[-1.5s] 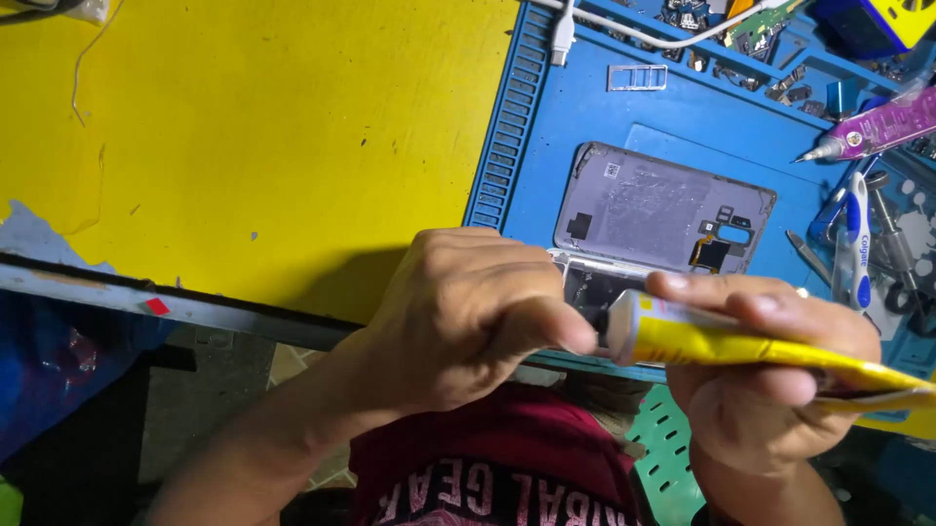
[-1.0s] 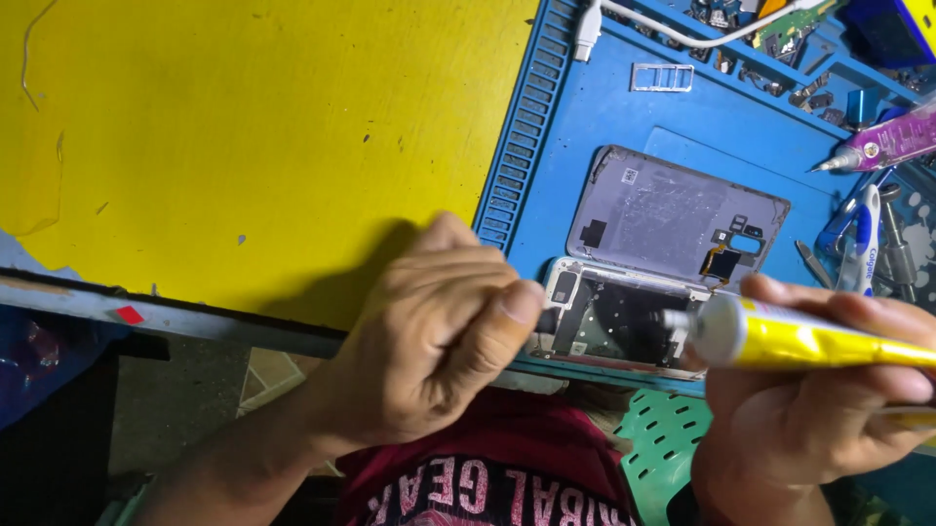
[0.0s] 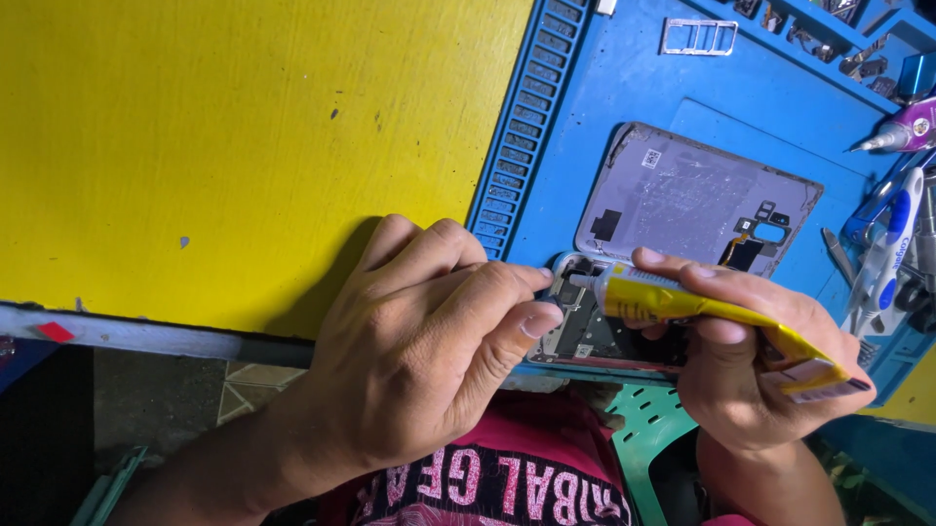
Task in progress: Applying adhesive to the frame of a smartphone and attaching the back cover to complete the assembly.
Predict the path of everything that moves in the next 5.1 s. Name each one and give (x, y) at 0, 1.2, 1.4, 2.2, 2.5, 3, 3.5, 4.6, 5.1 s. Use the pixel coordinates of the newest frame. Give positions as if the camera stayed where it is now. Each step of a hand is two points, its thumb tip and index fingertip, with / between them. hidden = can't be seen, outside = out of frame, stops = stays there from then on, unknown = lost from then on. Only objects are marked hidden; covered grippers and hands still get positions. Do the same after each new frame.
yellow adhesive tube: (717, 307) (665, 372) (661, 377) (684, 385) (698, 387) (707, 394) (718, 403) (775, 401) (792, 378)
black tube cap with pin: hidden hidden hidden (551, 294) (549, 293) (524, 287) (506, 283) (446, 277) (417, 280)
left hand: (551, 319)/(537, 283) (545, 317)/(531, 286) (549, 316)/(533, 284) (541, 306)/(539, 278) (544, 301)/(534, 285) (526, 280)/(518, 296) (505, 268)/(517, 266) (447, 267)/(445, 308) (416, 252)/(409, 318)
right hand: (730, 318)/(692, 278) (674, 363)/(635, 337) (673, 378)/(628, 349) (688, 382)/(658, 347) (706, 389)/(673, 350) (723, 422)/(694, 352) (712, 369)/(660, 353) (802, 426)/(755, 374) (811, 410)/(776, 355)

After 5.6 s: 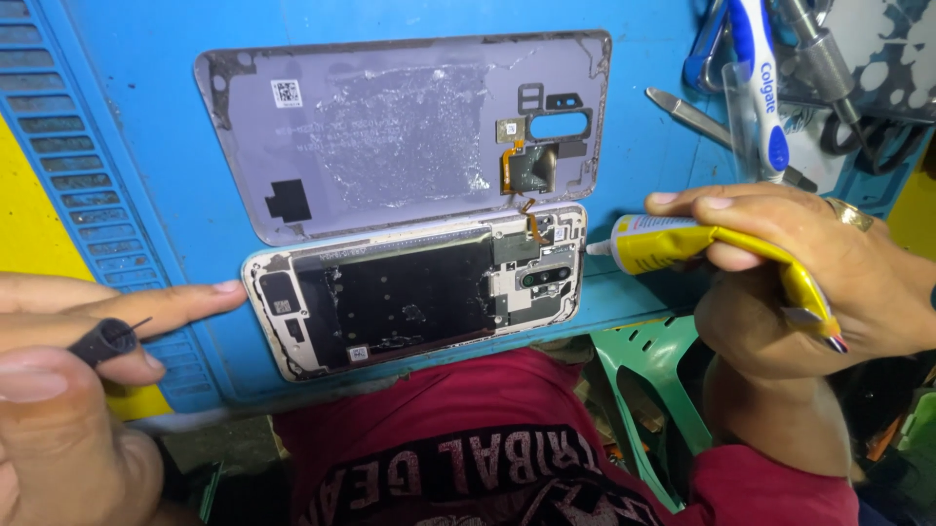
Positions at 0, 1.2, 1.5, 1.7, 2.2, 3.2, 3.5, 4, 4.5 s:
yellow adhesive tube: (717, 241) (716, 202) (737, 219) (739, 238) (350, 290) (311, 270) (363, 256) (469, 248) (543, 233)
left hand: (95, 368)/(177, 357) (47, 323)/(256, 305) (29, 342)/(201, 294) (16, 359)/(173, 333) outside/(125, 313) outside/(139, 302) (4, 383)/(159, 292) (10, 376)/(178, 286) (27, 359)/(179, 292)
right hand: (725, 258)/(705, 215) (754, 164)/(699, 195) (731, 199)/(712, 192) (784, 224)/(708, 194) (345, 256)/(299, 260) (281, 237)/(256, 206) (383, 239)/(295, 190) (500, 245)/(390, 182) (570, 189)/(479, 166)

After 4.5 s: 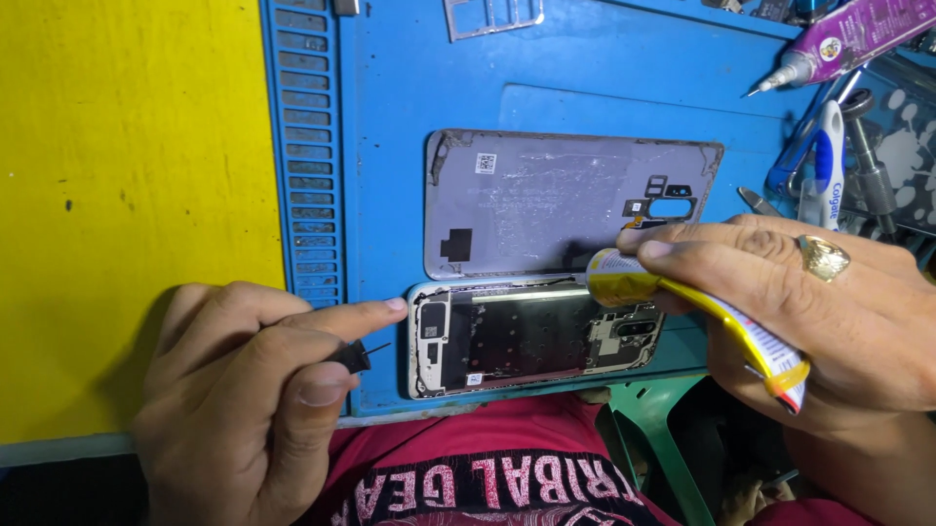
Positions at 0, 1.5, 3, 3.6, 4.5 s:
yellow adhesive tube: (699, 302) (688, 309) (523, 468) (521, 468) (546, 496)
black tube cap with pin: (351, 357) (342, 363) (682, 500) (663, 513) outside
left hand: (325, 364)/(384, 314) (323, 384)/(373, 334) outside outside outside
right hand: (720, 269)/(653, 244) (711, 316)/(692, 296) (700, 511)/(696, 480) (679, 518)/(676, 498) outside

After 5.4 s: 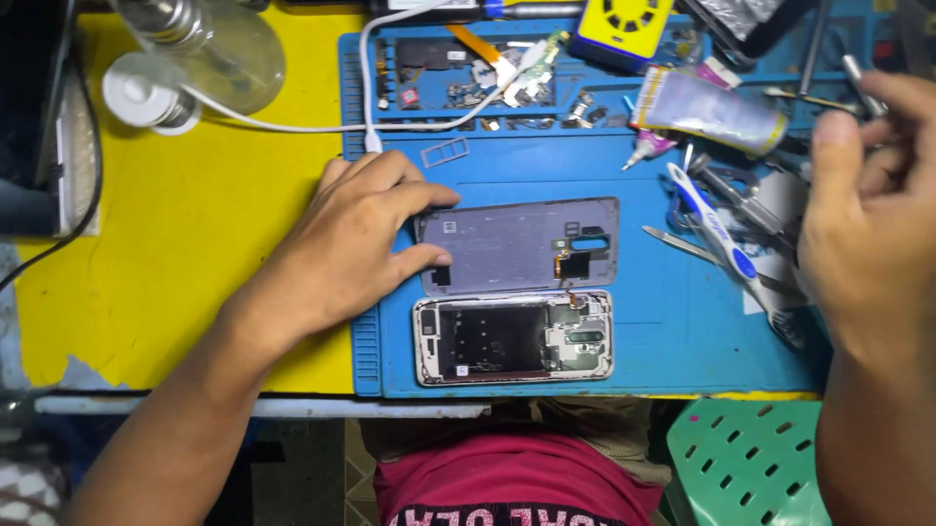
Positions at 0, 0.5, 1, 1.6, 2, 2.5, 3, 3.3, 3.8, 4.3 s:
lavender phone back cover: (516, 245) (532, 298) (514, 341) (519, 349) (517, 354) (531, 350) (519, 343) stops
left hand: (446, 262)/(455, 202) (424, 322)/(444, 311) (463, 425)/(465, 366) (464, 431)/(489, 419) (257, 270)/(226, 283) (520, 391)/(518, 295) stops
right hand: (834, 126)/(853, 93) (623, 346)/(595, 262) (581, 405)/(583, 318) (586, 413)/(600, 332) (581, 410)/(593, 336) (589, 393)/(602, 330) (651, 361)/(645, 351) (643, 364)/(628, 367) (639, 363)/(623, 367) (638, 381)/(620, 370)

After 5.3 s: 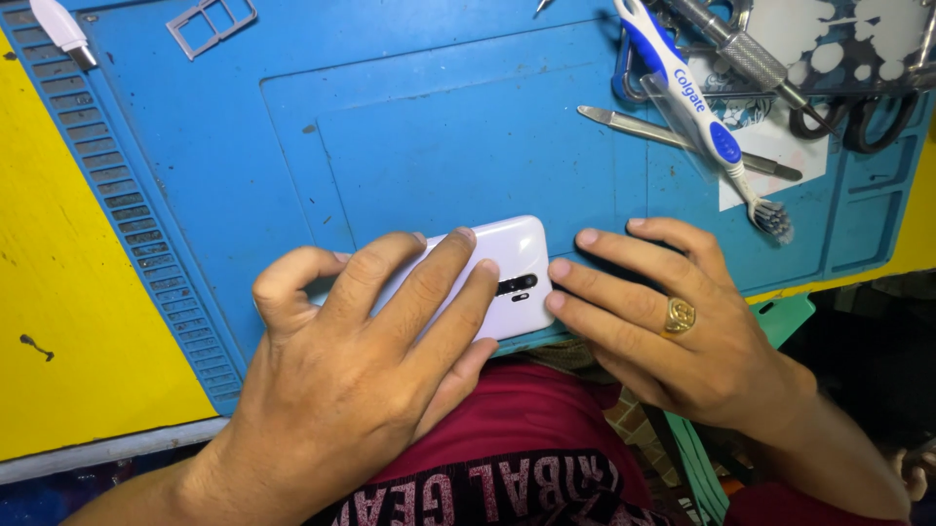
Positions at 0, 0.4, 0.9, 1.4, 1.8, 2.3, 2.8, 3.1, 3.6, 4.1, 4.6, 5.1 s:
lavender phone back cover: (431, 288) (412, 293) (414, 308) (410, 304) (397, 307) (386, 314) (365, 317) (382, 310) (401, 307) (411, 309) (410, 309) (386, 313)
smartphone body: (431, 288) (413, 294) (430, 295) (444, 282) (438, 282) (435, 288) (422, 298) (433, 298) (441, 301) (444, 300) (438, 296) (412, 296)
left hand: (488, 322)/(487, 267) (495, 318)/(499, 262) (383, 372)/(385, 301) (335, 379)/(321, 329) (286, 383)/(246, 341) (287, 395)/(208, 329) (195, 386)/(184, 380) (243, 372)/(219, 342) (372, 361)/(305, 269) (399, 354)/(361, 258) (412, 361)/(381, 261) (382, 371)/(299, 272)
right hand: (575, 324)/(550, 298) (551, 309)/(544, 271) (520, 325)/(519, 279) (504, 328)/(521, 274) (531, 328)/(524, 260) (511, 333)/(511, 275) (520, 346)/(502, 273) (521, 348)/(508, 280) (497, 339)/(493, 282) (493, 327)/(479, 291) (478, 344)/(481, 283) (485, 352)/(471, 258)

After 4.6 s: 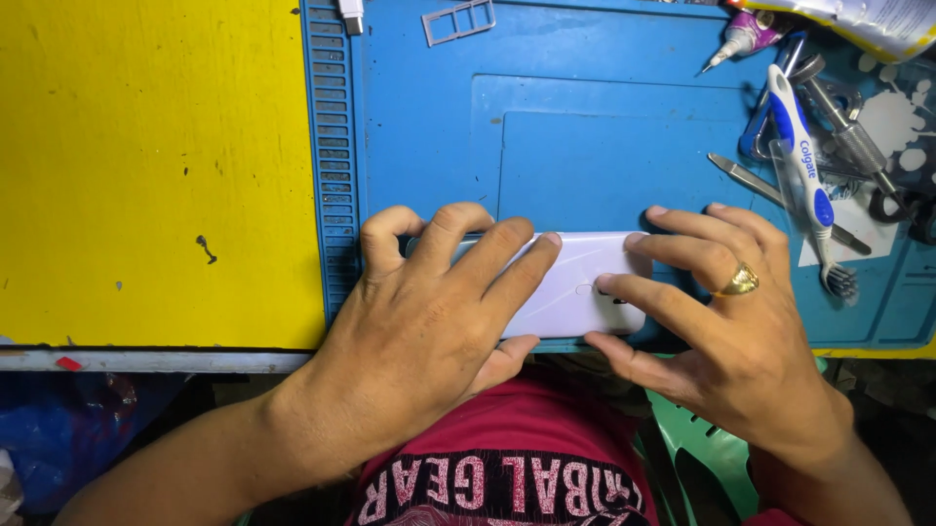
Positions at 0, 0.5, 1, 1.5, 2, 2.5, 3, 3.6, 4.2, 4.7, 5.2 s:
lavender phone back cover: (541, 289) (526, 287) (528, 299) (523, 359) hidden hidden hidden hidden hidden hidden hidden
smartphone body: (541, 289) (526, 287) (528, 296) (523, 352) (606, 269) (539, 280) (553, 342) (638, 322) (639, 326) (692, 339) (616, 334)
black phone display panel: hidden hidden hidden hidden (620, 254) (562, 274) (578, 343) (662, 325) (672, 331) (725, 298) (719, 316)
left hand: (530, 336)/(547, 240) (502, 339)/(469, 235) (502, 343)/(470, 245) (501, 358)/(480, 344) (593, 394)/(533, 215) (618, 421)/(543, 173) (632, 495)/(560, 210) (688, 502)/(625, 398) (687, 503)/(651, 409) (724, 514)/(666, 170) (658, 450)/(633, 227)
right hand: (585, 334)/(610, 279) (598, 341)/(617, 254) (599, 345)/(626, 245) (586, 375)/(568, 346) (642, 309)/(676, 308) (608, 402)/(628, 392) (601, 421)/(608, 423) (603, 417)/(649, 261) (603, 415)/(657, 257) (679, 399)/(816, 248) (722, 410)/(802, 257)

